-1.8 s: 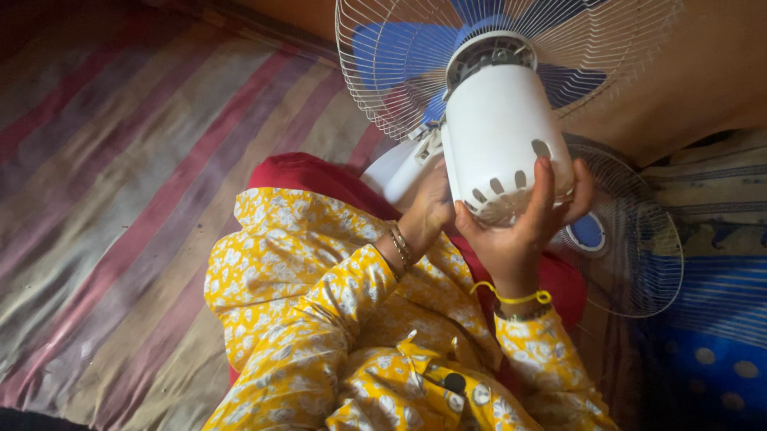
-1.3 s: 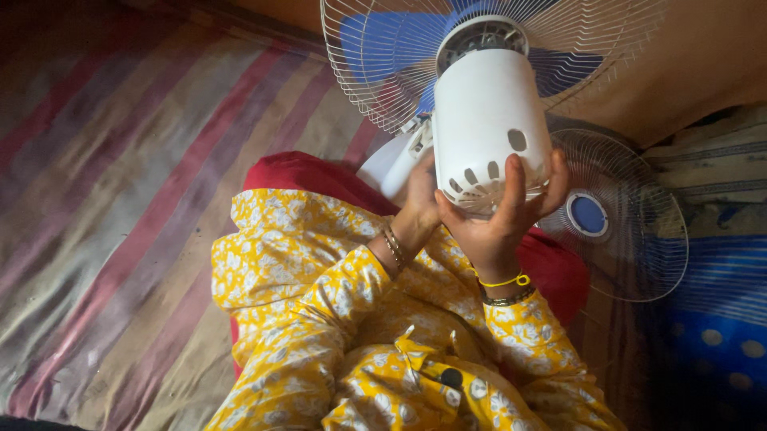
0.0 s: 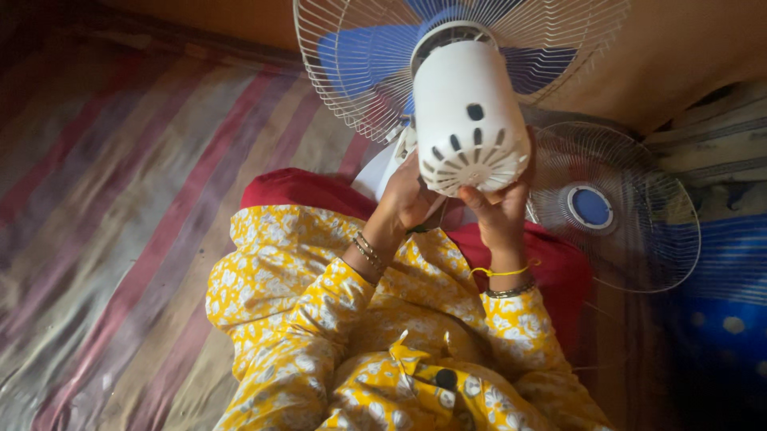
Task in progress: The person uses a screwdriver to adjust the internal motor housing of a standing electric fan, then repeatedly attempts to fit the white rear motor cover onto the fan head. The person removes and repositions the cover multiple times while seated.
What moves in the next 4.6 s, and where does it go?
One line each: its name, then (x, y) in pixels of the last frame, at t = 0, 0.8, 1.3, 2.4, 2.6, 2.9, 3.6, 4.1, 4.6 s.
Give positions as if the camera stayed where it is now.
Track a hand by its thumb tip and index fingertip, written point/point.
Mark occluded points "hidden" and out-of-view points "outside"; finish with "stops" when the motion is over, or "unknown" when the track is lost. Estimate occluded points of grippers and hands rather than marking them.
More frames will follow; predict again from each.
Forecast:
white vented motor cover: (470, 120) (472, 123) (475, 121) (474, 130) (478, 135) (474, 136) (376, 88) (433, 86) (460, 124)
electric fan with blue blades: (453, 36) (467, 46) (462, 47) (455, 47) (453, 48) (455, 49) (463, 52) (482, 55) (477, 54)
left hand: (431, 149)/(448, 138) (450, 154)/(439, 104) (459, 197)/(463, 94) (463, 204)/(456, 150) (469, 211)/(458, 153) (470, 208)/(445, 140) (378, 208)/(226, 126) (429, 196)/(310, 120) (447, 220)/(378, 162)
right hand: (465, 195)/(509, 145) (484, 186)/(473, 158) (468, 171)/(446, 143) (471, 172)/(445, 152) (478, 170)/(453, 147) (481, 172)/(455, 146) (449, 158)/(428, 148) (453, 158)/(447, 152) (451, 162)/(436, 151)

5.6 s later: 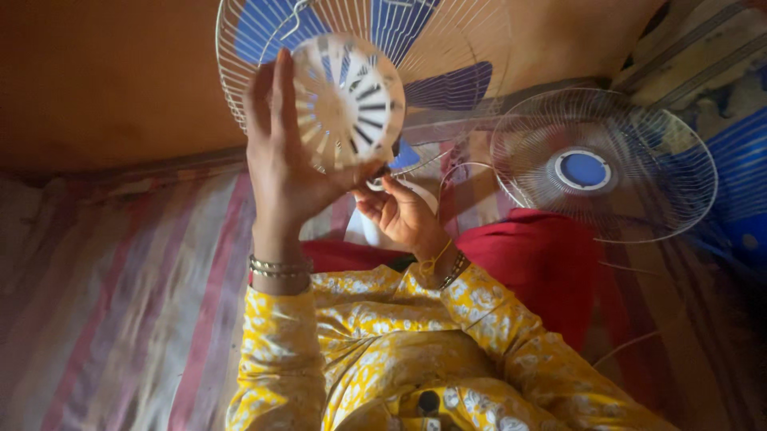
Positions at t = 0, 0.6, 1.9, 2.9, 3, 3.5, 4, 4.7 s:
white vented motor cover: (339, 105) (365, 96) (392, 192) (406, 215) (401, 212) (404, 210) (383, 187) (384, 193)
electric fan with blue blades: (383, 54) (361, 16) (358, 116) (356, 126) (351, 125) (363, 126) (347, 115) (348, 118)
left hand: (376, 159)/(279, 64) (405, 158)/(297, 30) (387, 233)/(339, 183) (430, 288)/(399, 253) (421, 284)/(386, 250) (427, 289)/(389, 259) (398, 238)/(348, 199) (404, 253)/(385, 217)
right hand: (390, 179)/(378, 177) (457, 168)/(444, 85) (427, 217)/(422, 153) (456, 260)/(444, 202) (447, 254)/(440, 199) (451, 259)/(452, 223) (411, 194)/(413, 163) (421, 224)/(425, 192)

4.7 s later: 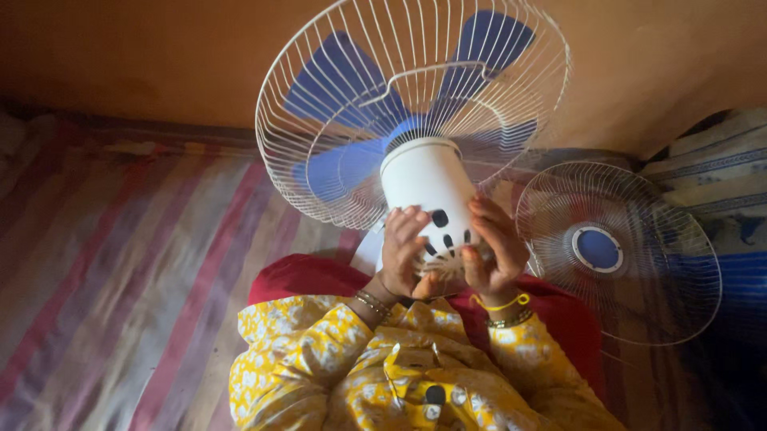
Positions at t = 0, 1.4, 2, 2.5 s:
electric fan with blue blades: (418, 138) (424, 146) (425, 149) (428, 152)
left hand: (439, 272)/(429, 235) (406, 223)/(436, 215) (410, 243)/(441, 237) (398, 254)/(430, 243)
right hand: (465, 249)/(475, 221) (465, 259)/(496, 236) (438, 275)/(488, 244) (426, 284)/(464, 261)

